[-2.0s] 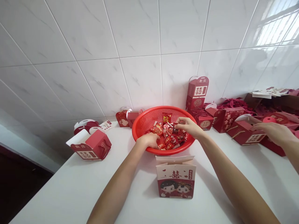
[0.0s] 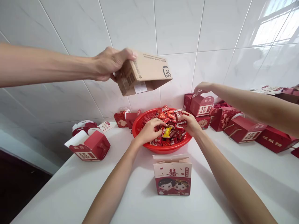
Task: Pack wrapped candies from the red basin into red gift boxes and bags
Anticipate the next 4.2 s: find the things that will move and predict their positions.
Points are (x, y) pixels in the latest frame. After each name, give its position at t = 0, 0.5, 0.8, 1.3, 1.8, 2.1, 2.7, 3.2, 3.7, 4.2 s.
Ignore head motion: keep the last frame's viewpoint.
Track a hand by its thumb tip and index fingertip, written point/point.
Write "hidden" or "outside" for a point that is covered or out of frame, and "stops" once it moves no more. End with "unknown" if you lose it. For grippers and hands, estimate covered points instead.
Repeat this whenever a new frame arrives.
gift box with cartoon couple: (173, 177) (173, 177) (173, 177) (173, 177) (173, 177) (173, 177) (173, 168) (172, 168) (171, 171) (171, 172)
yellow wrapped candy bar: (167, 132) (167, 132) (167, 132) (165, 122) (174, 113) (186, 118) (182, 129) (184, 137) (178, 157) (174, 157)
handful of red wrapped candies: (179, 117) (177, 118) (177, 118) (177, 119) (191, 109) (207, 109) (202, 118) (200, 126) (185, 138) (184, 142)
small red wrapped candy: hidden hidden hidden hidden (161, 127) (172, 160) hidden hidden hidden hidden
left hand: (162, 131)/(167, 127) (165, 142)/(169, 127) (166, 140)/(172, 138) (161, 120)/(164, 120) (165, 136)/(166, 114) (174, 168)/(177, 161) (174, 151)/(174, 150) (174, 155)/(175, 152) (174, 164)/(173, 151) (175, 164)/(173, 154)
right hand: (178, 119)/(178, 114) (177, 120)/(175, 115) (175, 120)/(175, 117) (173, 120)/(175, 117) (178, 115)/(179, 107) (191, 119)/(192, 105) (186, 131)/(185, 118) (187, 141)/(183, 127) (175, 153)/(171, 143) (178, 157)/(171, 148)

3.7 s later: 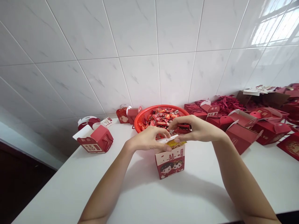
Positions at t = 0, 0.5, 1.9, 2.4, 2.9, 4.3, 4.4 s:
gift box with cartoon couple: (170, 160) (170, 160) (170, 160) (171, 160) (171, 159) (181, 148) (180, 148)
yellow wrapped candy bar: (176, 143) (173, 145) (172, 152) (172, 152) hidden hidden hidden
handful of red wrapped candies: (182, 129) (182, 133) (176, 128) (176, 127) hidden hidden hidden
left hand: (173, 151)/(171, 141) (173, 151)/(172, 144) (167, 156)/(173, 146) unknown
right hand: (174, 141)/(170, 133) (176, 145)/(170, 138) (168, 134)/(173, 135) (166, 132)/(172, 135) (170, 131)/(171, 130) (181, 135)/(187, 136) (182, 135)/(186, 137)

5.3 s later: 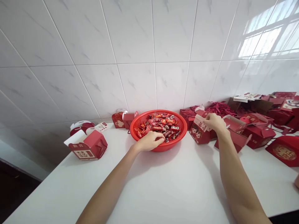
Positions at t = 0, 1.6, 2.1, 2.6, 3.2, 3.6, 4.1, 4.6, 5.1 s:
red gift box with cord handles and white interior: (129, 119) (129, 119) (125, 120) (161, 138) (168, 165) (169, 164) (163, 174) (159, 180) (162, 177)
left hand: (164, 140)/(165, 144) (142, 116)/(145, 113) (124, 114)/(126, 114) (141, 129)/(146, 134) (161, 163)/(156, 167) (154, 165)/(159, 166) (164, 184)/(163, 169) (163, 202)/(159, 174) (162, 189)/(160, 169)

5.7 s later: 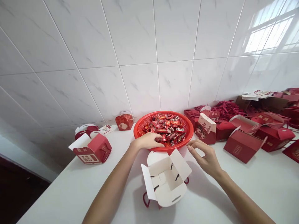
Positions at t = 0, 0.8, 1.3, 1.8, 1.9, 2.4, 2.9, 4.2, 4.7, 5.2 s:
bunch of red and pink wrapped candies: hidden (178, 133) (169, 129) (170, 128) (170, 126) (180, 121) (178, 119) (177, 121) stops
left hand: (164, 146)/(163, 142) (165, 145)/(165, 143) (169, 130)/(168, 123) (166, 124)/(168, 120) (167, 124)/(170, 121) (171, 138)/(171, 142) (168, 145)/(166, 134) (172, 149)/(174, 145) (170, 148)/(173, 147) (172, 149)/(170, 148)
right hand: (189, 146)/(191, 153) (177, 133)/(178, 134) (167, 136)/(166, 129) (167, 134)/(165, 129) (166, 132)/(165, 128) (175, 119)/(177, 121) (175, 121)/(177, 121) (174, 122)/(174, 122) stops

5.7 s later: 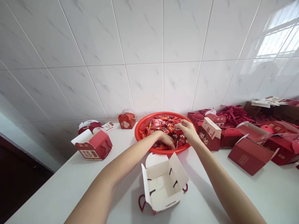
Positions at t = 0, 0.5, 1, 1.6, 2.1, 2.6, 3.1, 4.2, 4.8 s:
left hand: (172, 152)/(172, 153) (169, 132)/(168, 131) (170, 133)/(175, 125) (171, 128)/(174, 122) (171, 127)/(175, 117) (172, 124)/(173, 119) (176, 139)/(173, 139) (168, 123)/(170, 122) (168, 120)/(169, 118)

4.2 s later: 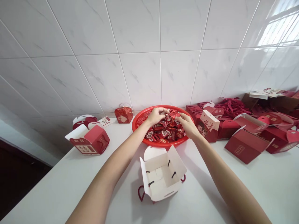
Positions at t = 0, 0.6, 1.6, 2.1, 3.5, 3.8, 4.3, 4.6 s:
left hand: (166, 117)/(168, 115) (166, 113)/(167, 112) (171, 142)/(167, 139) (174, 134)/(172, 133) (172, 115)/(168, 115) (171, 115)/(167, 115) (158, 111)/(160, 110) (156, 113)/(161, 112)
right hand: (174, 116)/(174, 118) (176, 115)/(180, 118) (178, 114)/(179, 117) (179, 113)/(180, 116) (178, 113)/(178, 116) stops

